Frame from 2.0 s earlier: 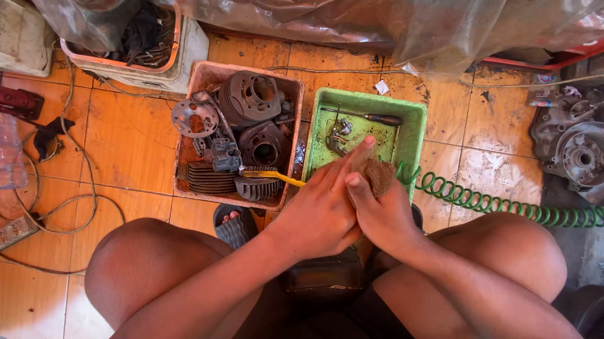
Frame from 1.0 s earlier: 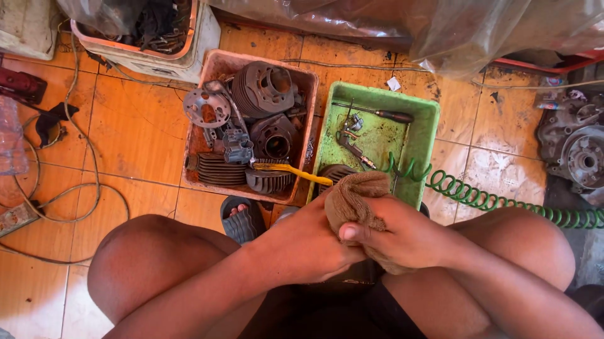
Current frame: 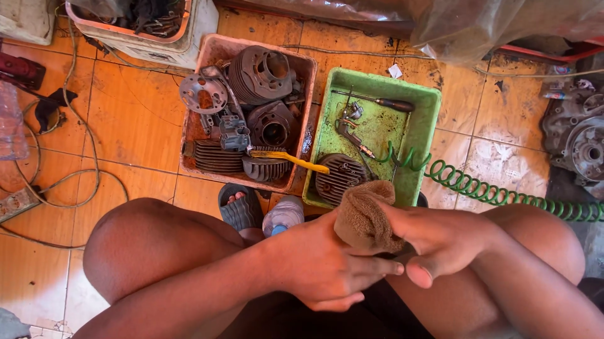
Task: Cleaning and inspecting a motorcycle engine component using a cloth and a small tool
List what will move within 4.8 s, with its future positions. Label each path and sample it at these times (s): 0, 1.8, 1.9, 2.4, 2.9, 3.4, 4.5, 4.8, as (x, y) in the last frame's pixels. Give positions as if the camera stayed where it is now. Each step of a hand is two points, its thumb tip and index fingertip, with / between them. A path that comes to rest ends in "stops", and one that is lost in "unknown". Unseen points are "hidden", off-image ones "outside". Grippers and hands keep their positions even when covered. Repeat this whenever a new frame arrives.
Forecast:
brown cloth: (366, 217) (308, 217) (327, 186) (360, 143) (358, 162) (354, 186) (359, 117) (325, 128)
left hand: (362, 301)/(388, 271) (323, 241)/(327, 209) (365, 240)/(363, 212) (376, 229)/(408, 186) (331, 138)/(343, 124) (343, 153)/(352, 138) (262, 135)/(241, 120) (256, 134)/(236, 120)
right hand: (414, 274)/(351, 229) (343, 263)/(318, 221) (363, 227)/(341, 180) (415, 151)/(357, 131) (351, 206)/(333, 176) (355, 167)/(372, 126) (380, 84)/(344, 102) (329, 98)/(322, 113)

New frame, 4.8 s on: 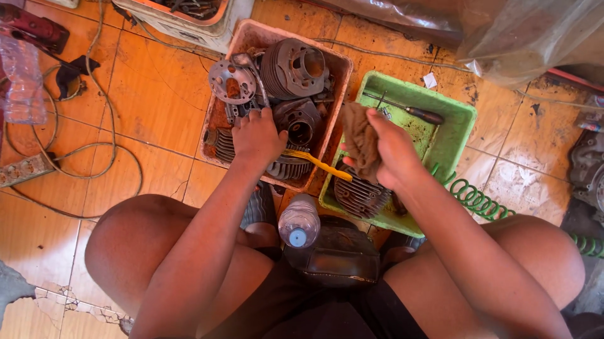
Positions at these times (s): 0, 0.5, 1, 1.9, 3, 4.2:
brown cloth: (361, 141) (341, 147) (326, 134) (305, 105) (363, 313) (369, 310)
gray metal carburetor body: hidden (260, 123) (259, 124) (272, 128) hidden (390, 249)
left hand: (284, 132)/(264, 115) (255, 133)/(243, 124) (264, 128)/(242, 121) (280, 141)/(265, 118) (334, 236)/(392, 230) (383, 324)/(423, 189)
right hand: (372, 112)/(360, 124) (340, 124)/(344, 132) (335, 125)/(335, 131) (323, 129)/(320, 98) outside/(425, 329) (438, 214)/(403, 180)

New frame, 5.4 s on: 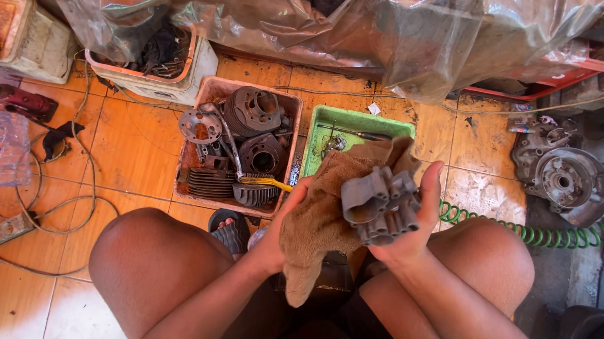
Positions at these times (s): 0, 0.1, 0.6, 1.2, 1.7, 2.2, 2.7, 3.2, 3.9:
brown cloth: (326, 207) (318, 207) (324, 199) (305, 213) (315, 251) (262, 222) (324, 201) (322, 203) (318, 200)
gray metal carburetor body: (380, 205) (356, 204) (341, 196) (332, 216) (348, 233) (407, 187) (362, 225) (362, 225) (348, 206)
left hand: (333, 234)/(331, 184) (330, 229)/(329, 180) (328, 205)/(330, 172) (331, 203)/(332, 192) (331, 225)/(340, 215) (312, 230)/(320, 213) (322, 235)/(338, 229) (317, 228)/(324, 222) (332, 235)/(339, 205)
right hand: (438, 169)/(369, 171) (421, 172)/(367, 173) (378, 171)/(371, 154) (326, 245)/(331, 177) (335, 260)/(326, 205) (431, 200)/(378, 165) (351, 260)/(348, 195) (350, 252)/(346, 197) (339, 214)/(335, 193)

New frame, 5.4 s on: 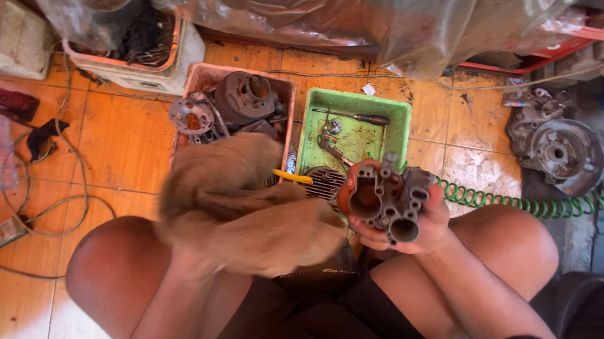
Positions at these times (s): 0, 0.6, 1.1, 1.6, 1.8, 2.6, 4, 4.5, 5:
brown cloth: (245, 207) (318, 204) (325, 189) (327, 221) (318, 213) (298, 193) (337, 244) (337, 273) outside
gray metal carburetor body: (389, 200) (365, 223) (354, 224) (337, 183) (342, 202) (332, 189) hidden hidden hidden
left hand: (308, 217)/(306, 163) (324, 224)/(328, 187) (302, 213)/(311, 210) (342, 211)/(330, 171) (322, 180)/(328, 167) (290, 178)/(297, 183) (338, 204)/(347, 201) (353, 266)/(355, 234) outside/(376, 312)
right hand: (444, 188)/(347, 184) (373, 226)/(336, 193) (351, 252)/(339, 199) (355, 214)/(351, 175) (345, 230)/(349, 174) (310, 239)/(320, 241) (336, 253)/(355, 263) (311, 335)/(356, 237) outside

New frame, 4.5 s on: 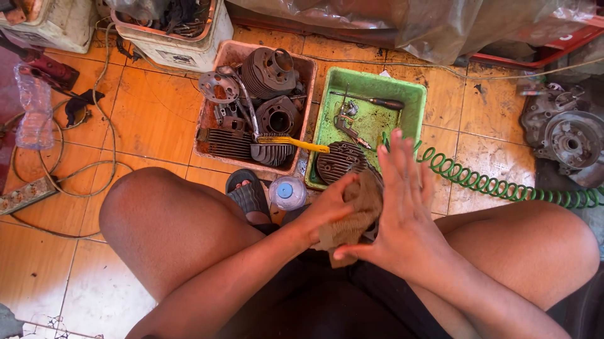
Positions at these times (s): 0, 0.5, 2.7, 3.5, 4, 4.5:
brown cloth: (353, 217) (344, 311) (303, 153) (312, 117) (278, 125) (277, 134)
gray metal carburetor body: hidden hidden (329, 139) (338, 106) (315, 115) (342, 145)
left hand: (370, 206)/(371, 183) (367, 298)/(389, 261) (300, 128)/(302, 135) (308, 88)/(325, 103) (282, 103)/(302, 100) (326, 139)/(275, 110)
right hand: (329, 259)/(377, 154) (349, 278)/(310, 273) unknown

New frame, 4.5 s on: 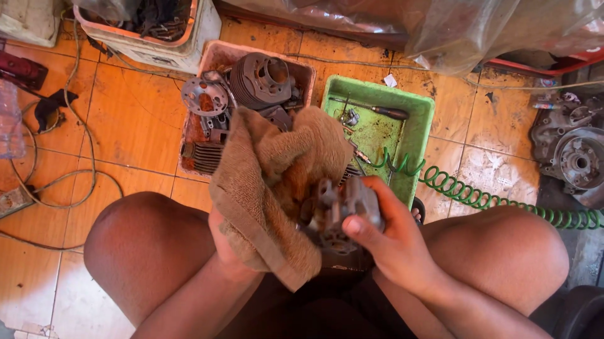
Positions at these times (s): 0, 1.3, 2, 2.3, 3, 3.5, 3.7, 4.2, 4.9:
brown cloth: (269, 188) (332, 229) (392, 238) (384, 217) (192, 164) (294, 171) (315, 154) (303, 187) (313, 173)
gray metal carburetor body: (342, 215) (393, 158) (332, 182) (331, 177) (367, 204) (336, 191) (306, 184) (272, 169) (345, 223)
left hand: (324, 200)/(267, 155) (322, 274)/(344, 252) (396, 255)/(389, 230) (396, 228)/(394, 224) (130, 175)/(142, 150) (304, 168)/(310, 157) (270, 149)/(299, 142) (229, 139)/(259, 133) (316, 164)/(330, 165)
right hand: (347, 221)/(345, 199) (430, 243)/(385, 154) (341, 211)/(375, 198) (348, 213)/(364, 196) (430, 168)/(357, 181) (392, 178)/(332, 163) (291, 248)/(324, 168) (336, 280)/(322, 258) (378, 246)/(361, 192)

